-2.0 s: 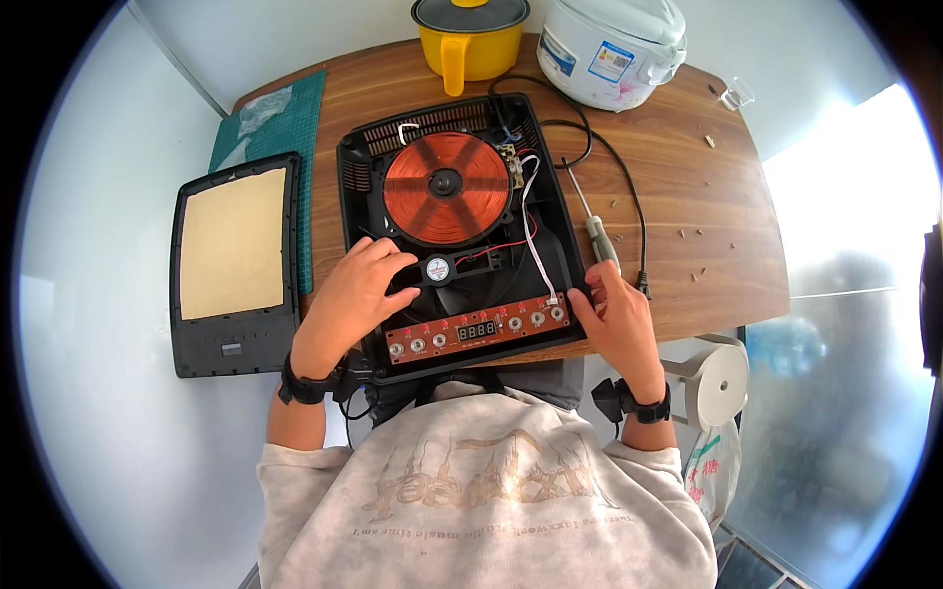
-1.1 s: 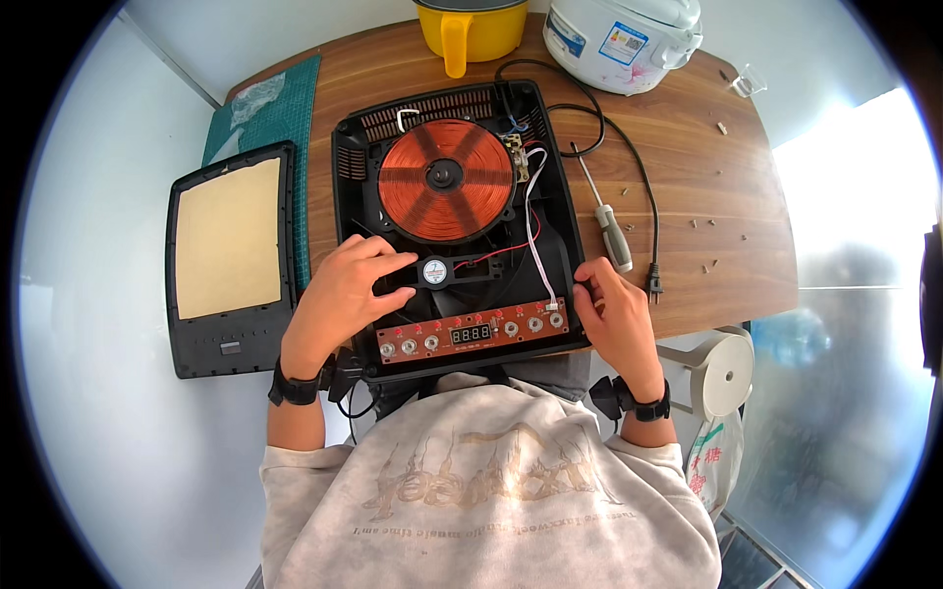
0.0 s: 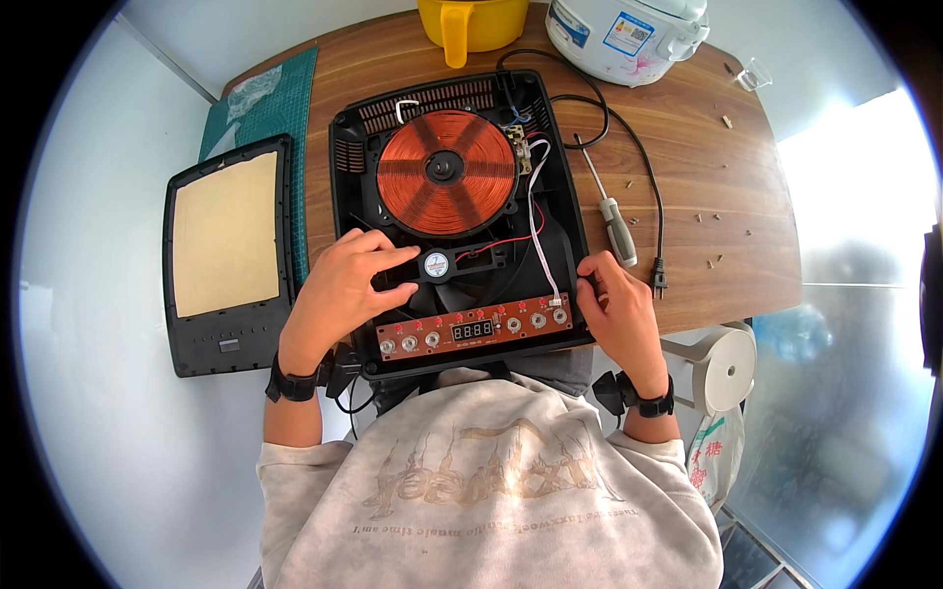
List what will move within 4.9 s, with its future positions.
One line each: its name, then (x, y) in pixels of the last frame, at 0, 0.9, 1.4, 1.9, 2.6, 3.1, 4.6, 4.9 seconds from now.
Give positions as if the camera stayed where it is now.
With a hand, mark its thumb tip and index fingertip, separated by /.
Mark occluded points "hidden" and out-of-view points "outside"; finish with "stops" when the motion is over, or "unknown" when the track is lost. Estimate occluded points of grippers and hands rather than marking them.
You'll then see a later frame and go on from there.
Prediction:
black cooling fan with bracket: (436, 265) (436, 265) (436, 267) (435, 262) (435, 262) (477, 269) (488, 260) (488, 260)
left hand: (406, 292)/(413, 252) (405, 294)/(414, 254) (406, 294)/(415, 252) (405, 290)/(411, 248) (405, 291)/(409, 246) (452, 282)/(473, 256) (453, 293)/(464, 263) (455, 296)/(466, 264)

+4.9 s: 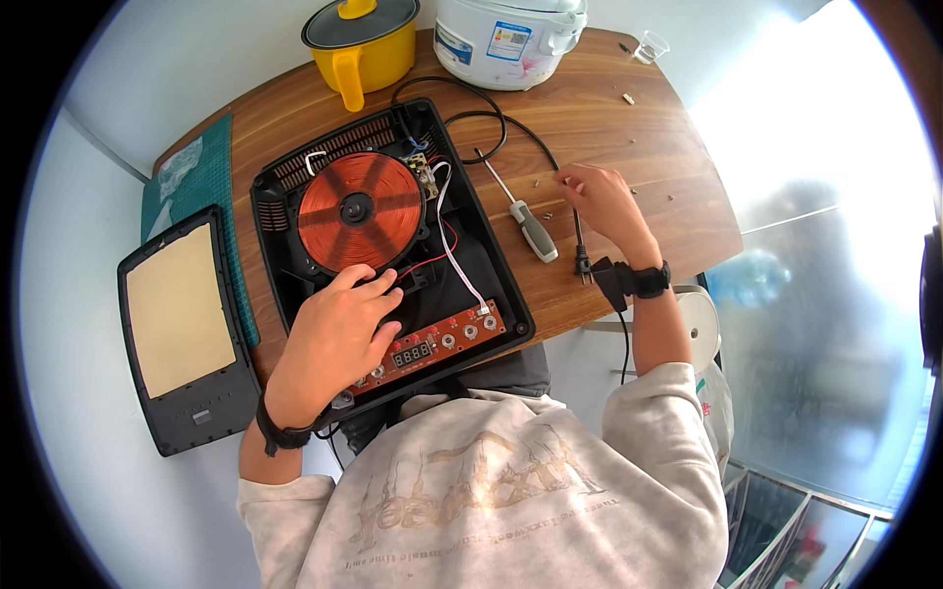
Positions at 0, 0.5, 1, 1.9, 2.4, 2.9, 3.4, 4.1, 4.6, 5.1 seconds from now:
right hand: (565, 188)/(561, 180) (551, 182)/(549, 183) (438, 278)/(436, 271) (430, 275)/(427, 267) (434, 275)/(428, 268) (428, 277)/(430, 266) (436, 275)/(430, 263) (428, 276)/(436, 265) (431, 261)/(430, 251) (430, 276)/(436, 265)

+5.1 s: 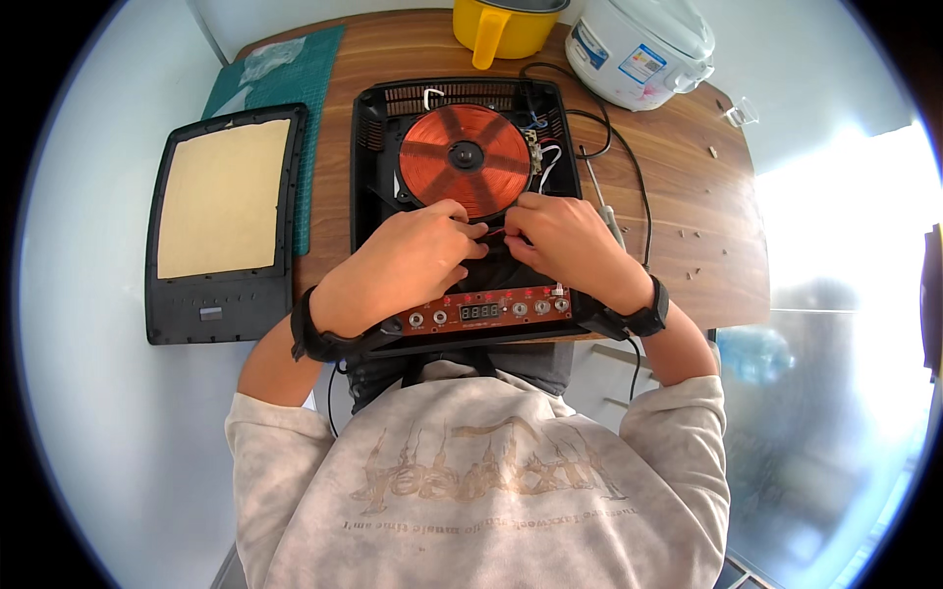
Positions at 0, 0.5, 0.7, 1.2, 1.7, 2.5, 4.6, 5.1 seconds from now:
grey-handled screwdriver: (609, 215) (609, 215) (609, 215) (608, 217) (647, 214) (598, 227) (578, 225) (531, 206)
left hand: (457, 276)/(478, 254) (459, 271)/(480, 248) (459, 263)/(479, 246) (461, 254)/(490, 239) (460, 251)/(493, 239) (462, 252)/(497, 243) (462, 248)/(497, 243) (452, 245)/(494, 240)
right hand: (512, 244)/(519, 235) (566, 227)/(581, 222) (611, 250)/(631, 242) (606, 253)/(627, 244) (661, 229)/(671, 225) (628, 239)/(634, 203) (598, 227)/(598, 180) (544, 185)/(514, 136)

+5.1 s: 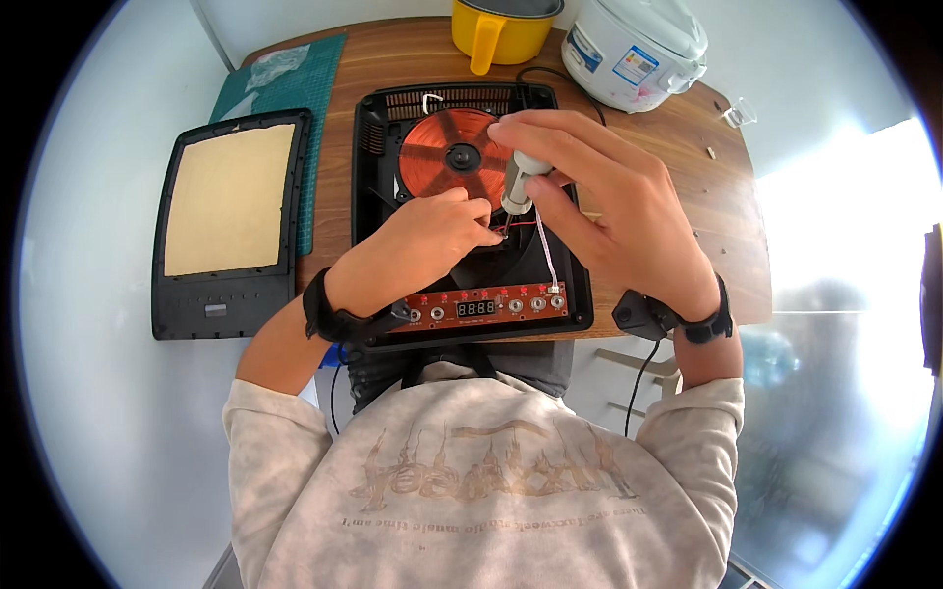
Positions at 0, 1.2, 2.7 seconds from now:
right hand: (533, 179)/(503, 132) (521, 161)/(511, 122) (504, 169)/(528, 128)

